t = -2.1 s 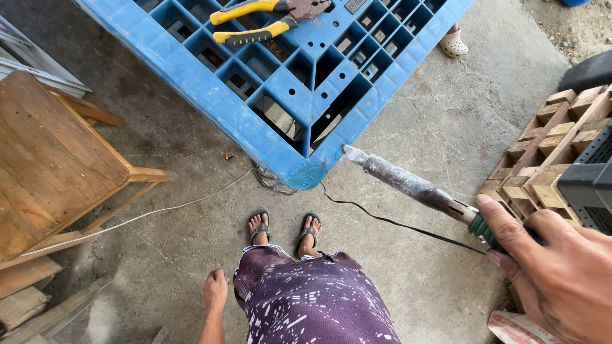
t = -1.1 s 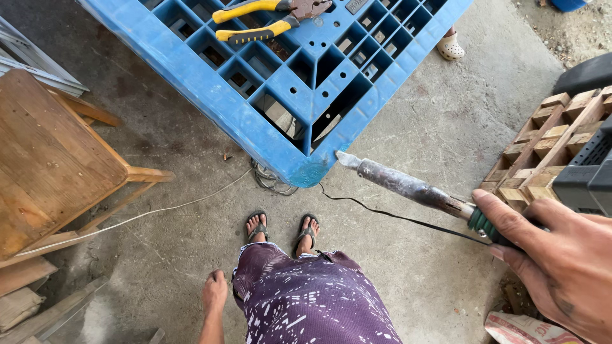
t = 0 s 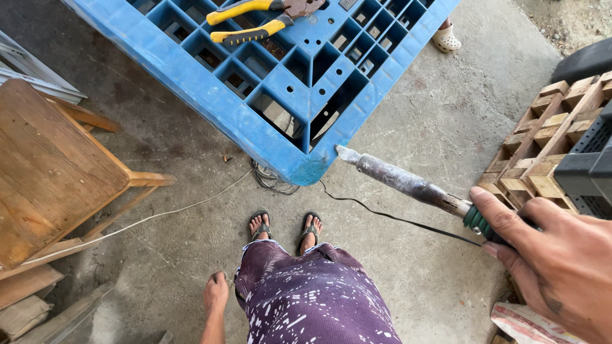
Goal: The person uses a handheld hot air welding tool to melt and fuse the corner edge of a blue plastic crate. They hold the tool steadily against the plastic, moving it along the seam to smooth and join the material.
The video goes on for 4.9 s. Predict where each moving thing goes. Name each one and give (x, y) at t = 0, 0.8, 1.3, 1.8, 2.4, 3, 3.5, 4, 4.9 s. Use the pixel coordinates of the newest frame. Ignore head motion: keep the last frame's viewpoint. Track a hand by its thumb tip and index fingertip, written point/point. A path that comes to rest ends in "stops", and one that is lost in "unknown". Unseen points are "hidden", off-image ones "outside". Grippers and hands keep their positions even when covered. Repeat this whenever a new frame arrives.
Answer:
green-handled plastic welding iron: (431, 194) (426, 199) (424, 212) (425, 219) (425, 203) (429, 204) (434, 204) (349, 236) (304, 214)
left hand: (220, 265)/(219, 268) (213, 260)/(211, 266) (206, 252)/(205, 258) (176, 183)/(181, 182) (182, 28)/outside (180, 28)/outside (181, 27)/outside (185, 24)/outside (183, 23)/outside
right hand: (494, 253)/(476, 193) (489, 261)/(473, 200) (478, 274)/(469, 210) (476, 289)/(472, 226) (475, 273)/(469, 212) (475, 276)/(471, 215) (477, 271)/(477, 211) (349, 283)/(350, 250) (316, 249)/(303, 220)

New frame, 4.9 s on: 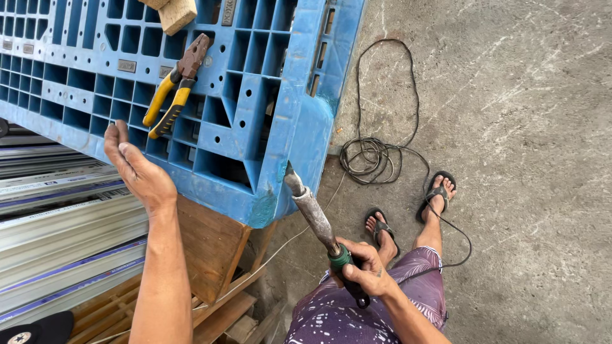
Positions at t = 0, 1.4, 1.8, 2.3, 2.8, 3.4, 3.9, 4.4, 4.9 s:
green-handled plastic welding iron: (325, 234) (324, 234) (325, 231) (319, 235) (336, 238) (337, 238) (350, 236) (348, 236) (383, 238)
right hand: (347, 270)/(330, 239) (350, 270)/(333, 239) (348, 267)/(329, 238) (346, 268)/(325, 240) (358, 278)/(352, 243) (352, 285)/(363, 248) (361, 291)/(374, 254) (362, 291)/(373, 253) (420, 307)/(424, 255)

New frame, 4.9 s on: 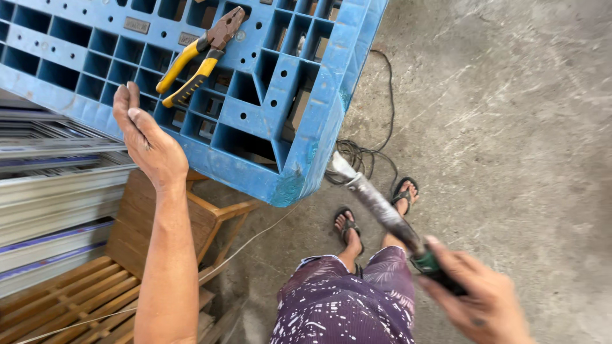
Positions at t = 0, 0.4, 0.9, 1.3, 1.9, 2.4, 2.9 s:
green-handled plastic welding iron: (394, 223) (468, 190) (457, 177) (460, 198) (455, 185) (464, 198) (455, 200)
right hand: (424, 284)/(433, 237) (547, 259)/(533, 188) (552, 245)/(516, 163) (561, 281)/(527, 188) (550, 263)/(514, 175) (555, 289)/(529, 195) (548, 292)/(517, 197)

